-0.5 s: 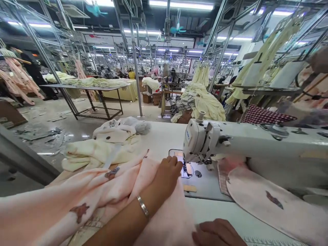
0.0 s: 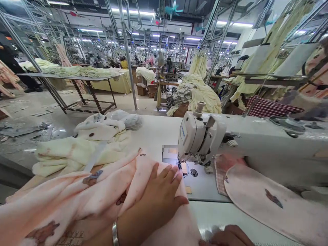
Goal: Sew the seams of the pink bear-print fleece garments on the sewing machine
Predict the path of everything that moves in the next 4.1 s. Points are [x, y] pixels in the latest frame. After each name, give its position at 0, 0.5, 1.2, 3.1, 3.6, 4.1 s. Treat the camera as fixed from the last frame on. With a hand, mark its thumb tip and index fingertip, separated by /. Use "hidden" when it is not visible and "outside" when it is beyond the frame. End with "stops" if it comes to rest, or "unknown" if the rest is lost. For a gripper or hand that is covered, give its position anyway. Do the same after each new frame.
pink bear-print fleece garment: [108, 202] [117, 186] [122, 179] [60, 236] outside [98, 205]
left hand: [187, 199]/[182, 177] [183, 184]/[180, 180] [182, 199]/[184, 179] outside outside [170, 170]/[171, 176]

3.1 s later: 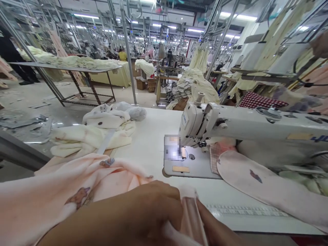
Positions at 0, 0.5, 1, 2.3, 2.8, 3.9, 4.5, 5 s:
pink bear-print fleece garment: [95, 188] [87, 191] [114, 177] [125, 161] [130, 159] [135, 150] [130, 148] [137, 147]
left hand: [168, 235]/[174, 242] [169, 197]/[166, 206] [172, 152]/[172, 157] [180, 168]/[182, 159] [179, 162]/[180, 164] [175, 148]/[174, 153] [175, 144]/[179, 134] [176, 178]/[182, 174]
right hand: [181, 224]/[172, 194] [192, 238]/[192, 189] unknown

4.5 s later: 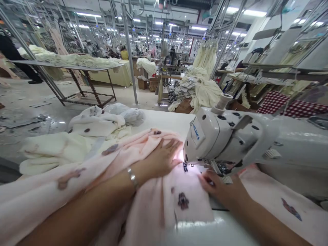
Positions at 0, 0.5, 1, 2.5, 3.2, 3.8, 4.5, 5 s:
pink bear-print fleece garment: [120, 164] [129, 165] [131, 167] [130, 165] [125, 159] [127, 158] [131, 154] [121, 172]
left hand: [180, 159]/[184, 145] [182, 215]/[190, 209] [190, 202]/[181, 203] [185, 191]/[186, 189] [183, 180]/[184, 166] [186, 184]/[183, 186] [184, 170]/[181, 174] [181, 191]/[179, 182]
right hand: [205, 175]/[201, 181] [195, 206]/[191, 206] [192, 198]/[188, 195] [202, 209]/[192, 203] [194, 189]/[187, 187] [193, 188]/[189, 190] [198, 171]/[199, 174] [198, 196]/[187, 193]

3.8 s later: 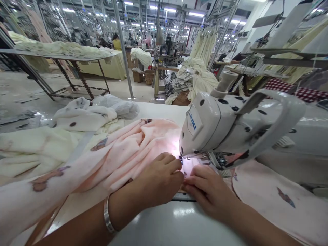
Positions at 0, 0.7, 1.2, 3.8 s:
pink bear-print fleece garment: [118, 154] [122, 149] [111, 169] outside
left hand: [181, 178]/[179, 181] [180, 163]/[177, 168] [177, 186]/[175, 176] unknown
right hand: [189, 182]/[185, 185] [195, 165]/[195, 167] [194, 191]/[183, 188] outside

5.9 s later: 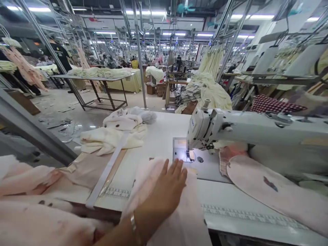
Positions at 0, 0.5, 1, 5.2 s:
pink bear-print fleece garment: [146, 202] [156, 192] [154, 183] [156, 171]
rounded pink bear-print fleece piece: [277, 191] [277, 191] [281, 187] [189, 191]
left hand: [182, 183]/[185, 172] [186, 167]/[183, 153] [214, 221]/[200, 180] [196, 194]/[195, 178]

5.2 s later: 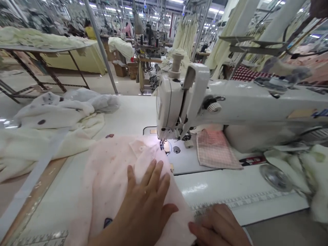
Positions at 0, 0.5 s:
pink bear-print fleece garment: [113, 184] [111, 165]
rounded pink bear-print fleece piece: [164, 195] [155, 178]
left hand: [172, 199]/[170, 176] [163, 181]/[161, 160]

